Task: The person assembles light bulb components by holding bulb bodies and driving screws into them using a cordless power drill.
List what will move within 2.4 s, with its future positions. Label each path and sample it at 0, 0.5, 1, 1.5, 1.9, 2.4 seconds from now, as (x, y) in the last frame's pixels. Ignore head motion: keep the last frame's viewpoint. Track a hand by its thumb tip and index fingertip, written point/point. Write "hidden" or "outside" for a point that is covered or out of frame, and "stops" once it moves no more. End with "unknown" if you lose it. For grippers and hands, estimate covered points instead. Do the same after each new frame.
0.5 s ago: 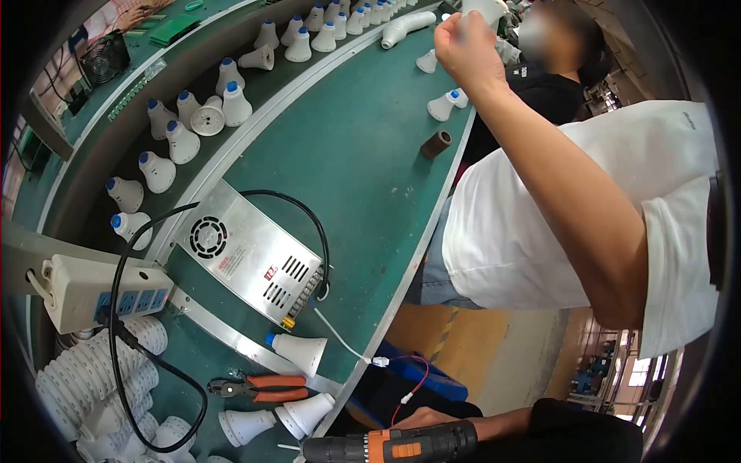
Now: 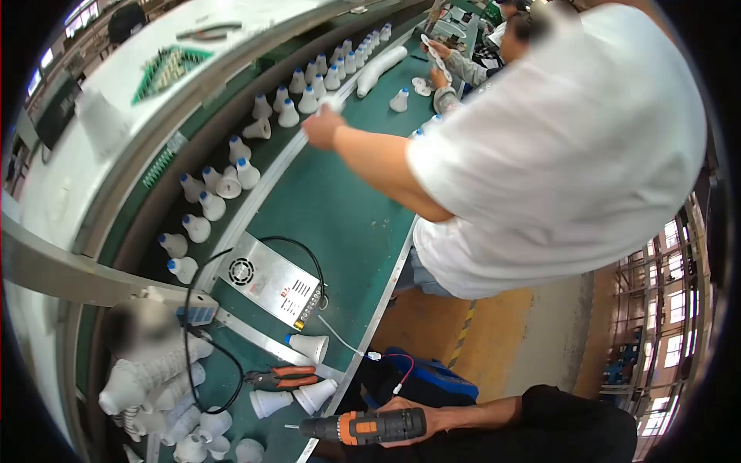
black and orange cordless drill: (368, 427) outside outside outside outside outside
right hand: (381, 443)/(378, 434) outside outside outside outside outside

